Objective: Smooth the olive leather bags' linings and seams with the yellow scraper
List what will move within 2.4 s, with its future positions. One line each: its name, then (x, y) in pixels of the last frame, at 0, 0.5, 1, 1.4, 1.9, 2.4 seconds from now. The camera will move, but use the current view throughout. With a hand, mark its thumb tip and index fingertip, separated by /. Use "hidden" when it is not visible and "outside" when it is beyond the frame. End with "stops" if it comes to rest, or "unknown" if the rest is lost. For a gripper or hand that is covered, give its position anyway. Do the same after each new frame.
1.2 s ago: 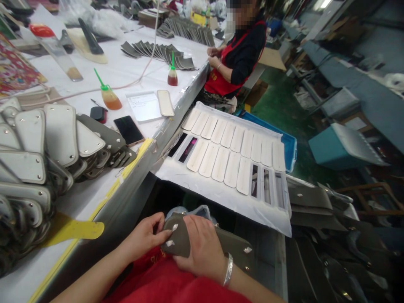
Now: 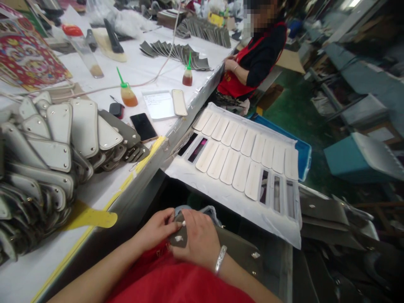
olive leather bag with handle: (213, 247) (211, 250) (211, 252) (213, 247) (218, 257) (223, 259)
left hand: (181, 225)/(170, 226) (198, 263)/(208, 222) (199, 269)/(209, 230) (206, 265)/(210, 228) (213, 238)/(215, 224) (225, 239)/(213, 234)
right hand: (172, 244)/(180, 213) (202, 274)/(214, 228) (205, 282)/(213, 232) (205, 245)/(215, 235) (231, 241)/(231, 228) (240, 243)/(242, 245)

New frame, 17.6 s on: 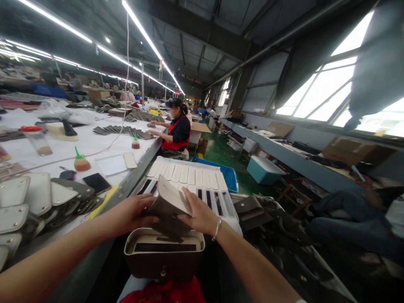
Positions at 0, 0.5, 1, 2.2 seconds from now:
olive leather bag with handle: (164, 257) (164, 257) hidden (164, 248)
olive and cream bag liner insert: (169, 209) (171, 217) (169, 228) (169, 242)
right hand: (179, 219)/(183, 189) (184, 227)/(183, 200) (185, 244)/(180, 211) (197, 227)/(189, 218)

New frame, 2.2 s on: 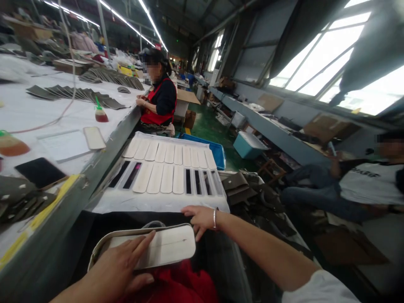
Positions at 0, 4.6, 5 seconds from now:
olive leather bag with handle: (144, 257) (152, 260) (151, 259)
left hand: (148, 274)/(156, 233) (98, 247)/(97, 263) (97, 236)/(101, 266)

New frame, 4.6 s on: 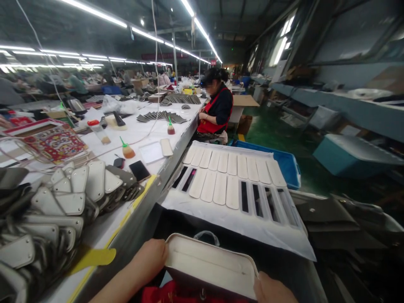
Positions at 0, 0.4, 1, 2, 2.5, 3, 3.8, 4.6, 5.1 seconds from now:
olive leather bag with handle: (207, 282) (206, 281) (208, 281) (210, 282) (196, 279) (195, 278) (203, 275) (208, 280) (204, 284)
olive and cream bag liner insert: (211, 265) (209, 264) (209, 265) (211, 267) (195, 264) (194, 264) (204, 258) (208, 266) (204, 265)
left hand: (165, 243)/(163, 257) (166, 235)/(166, 264) (169, 246)/(162, 262) (173, 250)/(167, 253) outside/(250, 291) outside/(247, 295) (216, 286)/(223, 259) (173, 244)/(176, 233) (179, 239)/(184, 246)

